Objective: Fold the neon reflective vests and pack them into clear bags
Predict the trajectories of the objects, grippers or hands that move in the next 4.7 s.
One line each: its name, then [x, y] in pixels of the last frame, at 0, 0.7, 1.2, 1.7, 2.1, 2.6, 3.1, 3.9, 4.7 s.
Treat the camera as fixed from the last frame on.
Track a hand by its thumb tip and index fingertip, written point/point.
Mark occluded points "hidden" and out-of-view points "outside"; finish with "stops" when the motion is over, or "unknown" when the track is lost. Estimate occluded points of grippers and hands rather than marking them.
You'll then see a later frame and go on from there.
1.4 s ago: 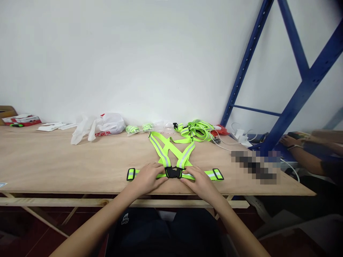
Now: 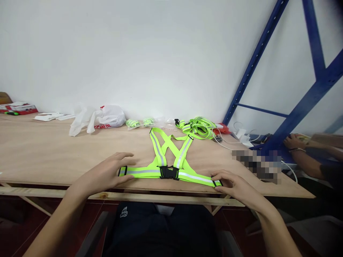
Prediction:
left hand: [132, 175]/[136, 166] [180, 202]/[184, 173] [181, 203]/[187, 177] [184, 205]/[188, 178] [185, 207]/[190, 180] [181, 192]/[189, 181] [180, 191]/[187, 182] [183, 185]/[189, 182] [185, 191]/[189, 190]
right hand: [213, 185]/[211, 181] [180, 162]/[179, 155] [178, 151]/[181, 143] [182, 138]/[181, 139] [180, 137]/[181, 135] [178, 136]/[180, 136] [176, 134]/[179, 133] [175, 136]/[178, 136] unknown

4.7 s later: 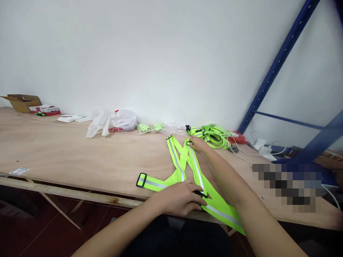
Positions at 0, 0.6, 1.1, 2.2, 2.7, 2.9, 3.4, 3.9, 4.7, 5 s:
neon reflective strap vest: [188, 171] [189, 172] [185, 170] [181, 171] [179, 171] [179, 168] [185, 168] [189, 162] [191, 160] [192, 161]

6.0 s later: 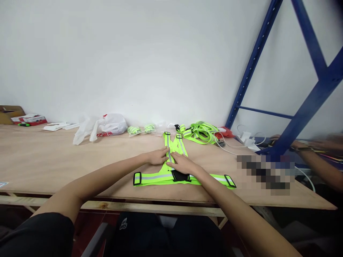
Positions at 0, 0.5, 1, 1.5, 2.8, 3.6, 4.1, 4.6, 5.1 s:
left hand: [168, 158]/[170, 149] [174, 159]/[172, 152] [181, 166]/[177, 155] [175, 158]/[173, 155] [137, 184]/[142, 172] [147, 164]/[146, 155] [188, 157]/[186, 147] [201, 176]/[199, 170] [199, 193]/[193, 180]
right hand: [167, 164]/[169, 156] [174, 156]/[175, 153] [176, 155]/[174, 155] [177, 155]/[174, 152] [179, 187]/[172, 177] [176, 187]/[173, 178] [174, 190]/[171, 180] [192, 193]/[188, 197] [219, 187]/[215, 175]

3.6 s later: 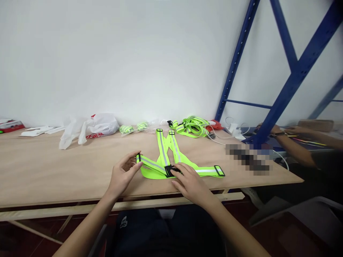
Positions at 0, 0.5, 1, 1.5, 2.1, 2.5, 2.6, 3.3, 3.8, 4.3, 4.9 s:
neon reflective strap vest: [169, 158] [177, 158] [172, 156] [173, 158] [173, 159] [173, 159] [171, 158] [166, 153] [168, 151] [168, 159] [170, 168]
left hand: [143, 161]/[141, 152] [182, 151]/[180, 141] [195, 167]/[193, 162] [194, 183]/[188, 172] [192, 187]/[187, 177] [192, 189]/[188, 177] [192, 189]/[187, 178] [176, 181]/[178, 190] [164, 177]/[169, 171] [154, 181]/[171, 179] [152, 189]/[171, 188]
right hand: [173, 180]/[169, 172] [170, 183]/[167, 174] [187, 184]/[184, 188] [211, 175]/[208, 165] [214, 171]/[210, 163] [208, 158]/[204, 149] [194, 155]/[191, 144] [151, 166]/[148, 163] [161, 157]/[156, 156] [172, 194]/[164, 177] [185, 187]/[174, 179]

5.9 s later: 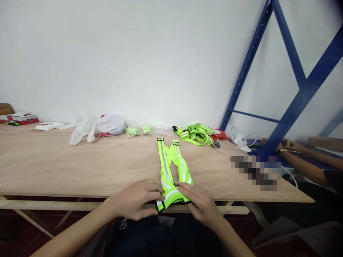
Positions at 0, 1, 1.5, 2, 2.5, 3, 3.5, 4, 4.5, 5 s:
neon reflective strap vest: [174, 176] [177, 164] [178, 165] [177, 164] [177, 165] [177, 164] [177, 159] [174, 161] [173, 168] [173, 178]
left hand: [159, 213]/[166, 206] [174, 191]/[174, 184] [172, 190]/[172, 186] [170, 189]/[174, 183] [168, 188]/[173, 183] [171, 187]/[171, 186] [176, 174]/[174, 170] [174, 167]/[174, 162] [174, 182]/[175, 174] [168, 203]/[176, 187]
right hand: [190, 197]/[175, 188] [185, 189]/[175, 178] [188, 189]/[182, 176] [188, 187]/[181, 179] [186, 189]/[179, 178] [180, 189]/[177, 179] [184, 174]/[180, 167] [178, 168]/[176, 162] [176, 186]/[174, 170] [178, 202]/[172, 186]

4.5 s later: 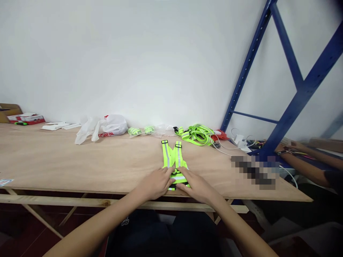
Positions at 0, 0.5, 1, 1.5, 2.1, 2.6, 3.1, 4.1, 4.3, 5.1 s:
neon reflective strap vest: [174, 166] [174, 176] [172, 167] [172, 171] [170, 172] [168, 177] [169, 177] [170, 168] [171, 168] [168, 169]
left hand: [175, 179]/[176, 172] [169, 199]/[176, 184] [175, 164]/[171, 169] [168, 166]/[166, 170] [171, 185]/[172, 175] [167, 200]/[167, 180] [165, 197]/[167, 185] [168, 162]/[167, 166] [167, 162]/[163, 165] [164, 170]/[165, 165]
right hand: [177, 184]/[175, 169] [178, 198]/[173, 183] [176, 163]/[177, 172] [179, 173]/[178, 171] [173, 188]/[170, 173] [165, 205]/[167, 184] [164, 202]/[167, 185] [173, 162]/[174, 163] [170, 162]/[172, 164] [167, 184]/[167, 165]

